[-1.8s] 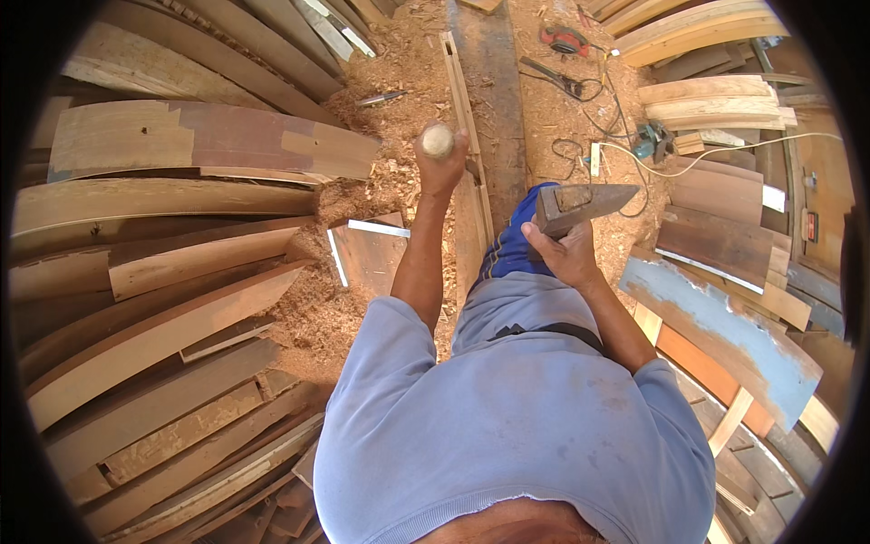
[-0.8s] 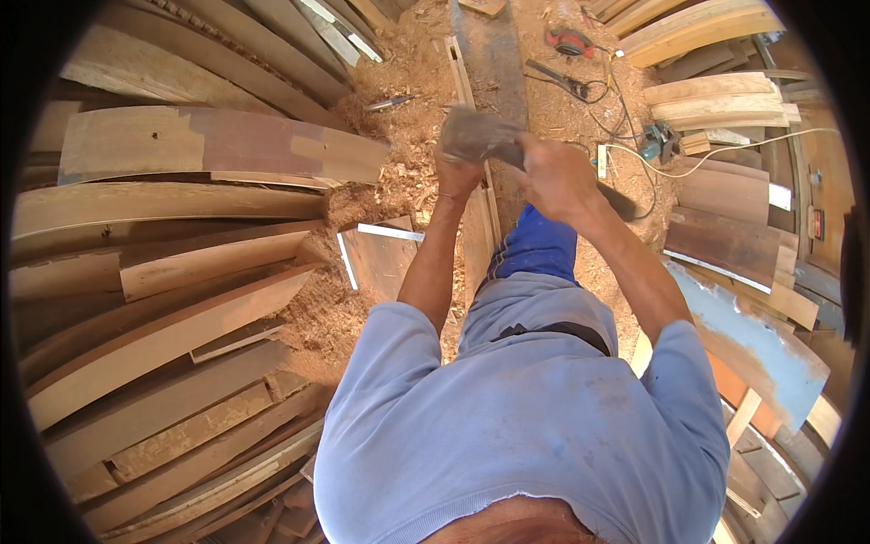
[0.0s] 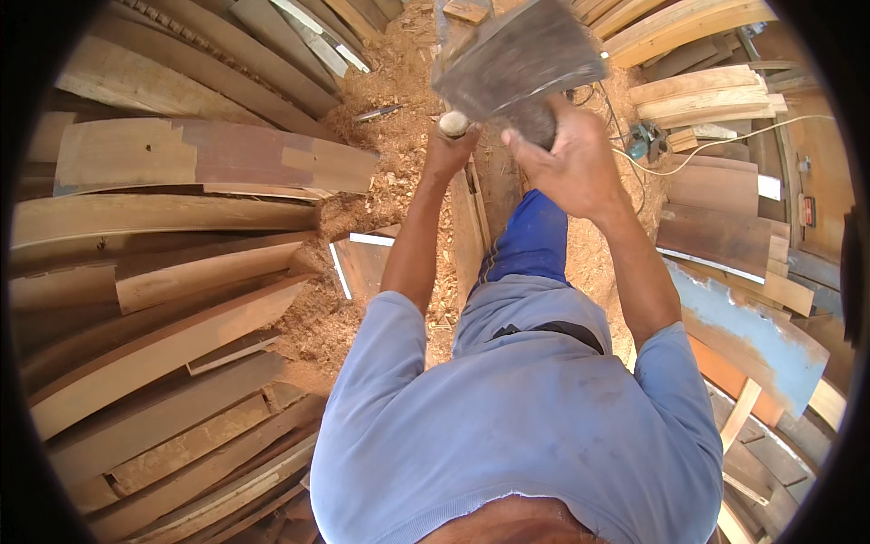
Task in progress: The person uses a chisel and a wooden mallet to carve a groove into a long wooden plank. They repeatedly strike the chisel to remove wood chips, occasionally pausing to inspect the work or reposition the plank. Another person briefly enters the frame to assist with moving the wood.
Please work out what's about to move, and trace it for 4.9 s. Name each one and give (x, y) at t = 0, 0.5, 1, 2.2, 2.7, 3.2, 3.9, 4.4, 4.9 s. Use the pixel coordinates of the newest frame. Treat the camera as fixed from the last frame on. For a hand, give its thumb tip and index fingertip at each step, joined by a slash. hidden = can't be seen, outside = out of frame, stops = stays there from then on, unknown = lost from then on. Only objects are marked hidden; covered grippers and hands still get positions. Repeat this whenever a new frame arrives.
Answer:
axe-like hammer with dark handle: (527, 88) (508, 133) (515, 130) (551, 196) (580, 141) (459, 128) (497, 107) (554, 132) (592, 97)
wooden-handled chisel with dark blade: (455, 135) (466, 159) (441, 156) (433, 158) (428, 158) (432, 160) (460, 160) (441, 150) (433, 154)
left hand: (479, 130)/(472, 132) (494, 149)/(486, 131) (473, 143)/(467, 137) (441, 135)/(434, 142) (432, 137)/(426, 145) (441, 143)/(432, 142) (485, 147)/(474, 146) (455, 131)/(448, 141) (441, 129)/(433, 135)
right hand: (514, 134)/(519, 106) (521, 164)/(526, 135) (506, 174)/(515, 157) (513, 217)/(521, 212) (526, 170)/(536, 170) (472, 139)/(477, 121) (497, 139)/(505, 113) (519, 170)/(520, 148) (533, 138)/(535, 129)

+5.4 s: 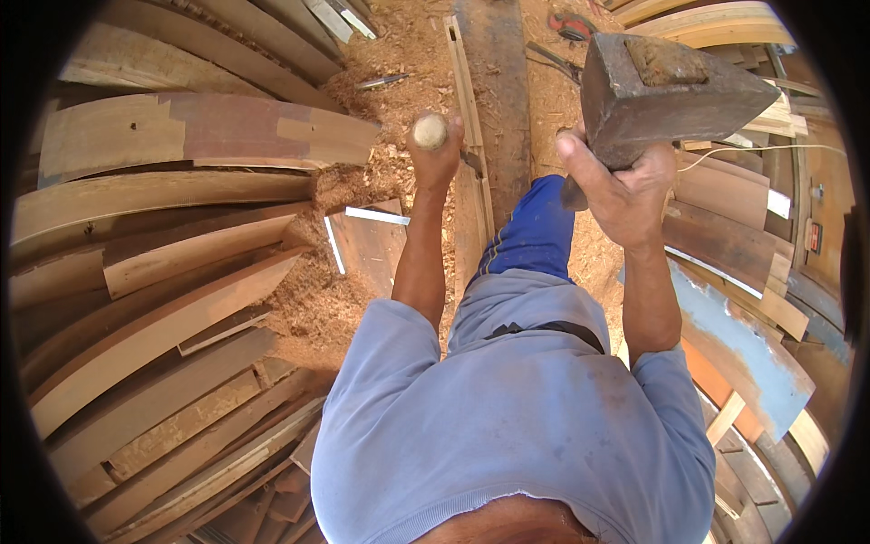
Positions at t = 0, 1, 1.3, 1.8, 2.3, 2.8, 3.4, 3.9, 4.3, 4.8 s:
axe-like hammer with dark handle: (652, 109) (665, 113) (678, 108) (486, 102) (505, 114) (528, 129) (659, 99) (557, 126) (593, 198) (580, 188)
wooden-handled chisel with dark blade: (443, 141) (444, 147) (443, 139) (443, 146) (447, 135) (477, 143) (456, 135) (445, 141) (409, 144) (421, 228)
left hand: (456, 117)/(446, 128) (458, 123)/(447, 131) (460, 114)/(449, 118) (462, 127)/(452, 130) (482, 122)/(475, 111) (505, 130)/(492, 127) (478, 119)/(467, 126) (470, 127)/(460, 131) (424, 135)/(412, 137) (440, 248)/(441, 247)
right hand: (563, 137)/(574, 139) (568, 143)/(581, 137) (563, 133)/(578, 119) (501, 135)/(504, 101) (522, 159)/(525, 122) (543, 152)/(548, 123) (583, 138)/(593, 111) (524, 165)/(533, 151) (557, 201)/(564, 193) (547, 193)/(554, 185)

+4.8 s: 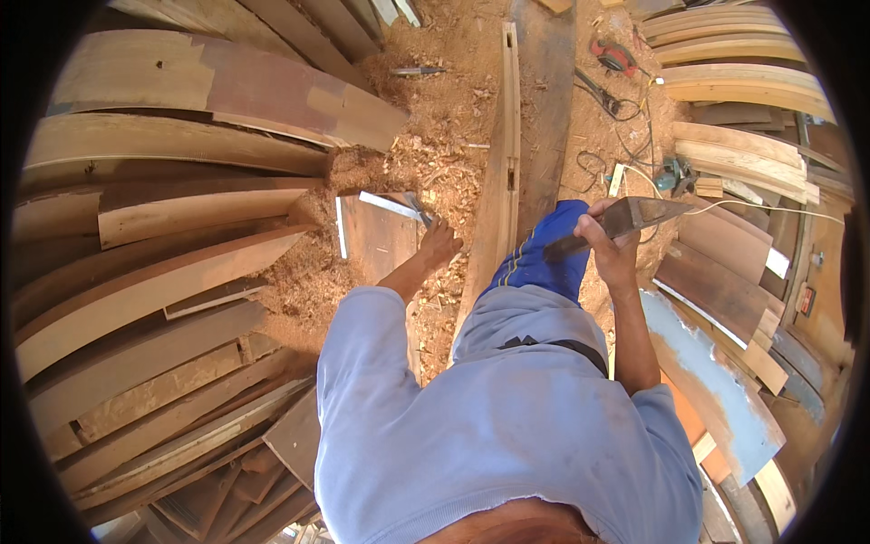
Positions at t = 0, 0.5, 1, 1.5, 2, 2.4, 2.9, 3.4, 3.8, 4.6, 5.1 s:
axe-like hammer with dark handle: (614, 222) (642, 244) (668, 271) (602, 99) (565, 71) (566, 67) (571, 73) (564, 68) (636, 85) (640, 164) (636, 168)
wooden-handled chisel with dark blade: (432, 226) (444, 209) stops
wooden-handled chisel with shiny blade: (417, 71) (417, 71) (417, 71) (417, 71) (417, 71) (417, 71) (428, 79) (435, 99) (502, 110) (515, 121) (516, 111)
long grooved wooden plank: (508, 169) (510, 167) (505, 174) (519, 121) (523, 95) stops
left hand: (452, 250)/(451, 248) (519, 202)/(496, 188) (504, 196)/(483, 169) (519, 146)/(496, 122) (472, 114)/(452, 116) (452, 84)/(436, 85) (438, 79)/(437, 84) (445, 104)/(430, 107) (514, 131)/(488, 130) (520, 136)/(498, 132) (524, 120)/(503, 115)
right hand: (583, 220)/(591, 213) (614, 232)/(621, 226) (647, 278)/(648, 280) (588, 113)/(590, 108) (544, 65)/(553, 73) (552, 69)/(559, 77) (556, 79)/(557, 83) (550, 68)/(555, 74) (615, 81)/(617, 88) (615, 177)/(613, 156) (602, 183)/(601, 166)

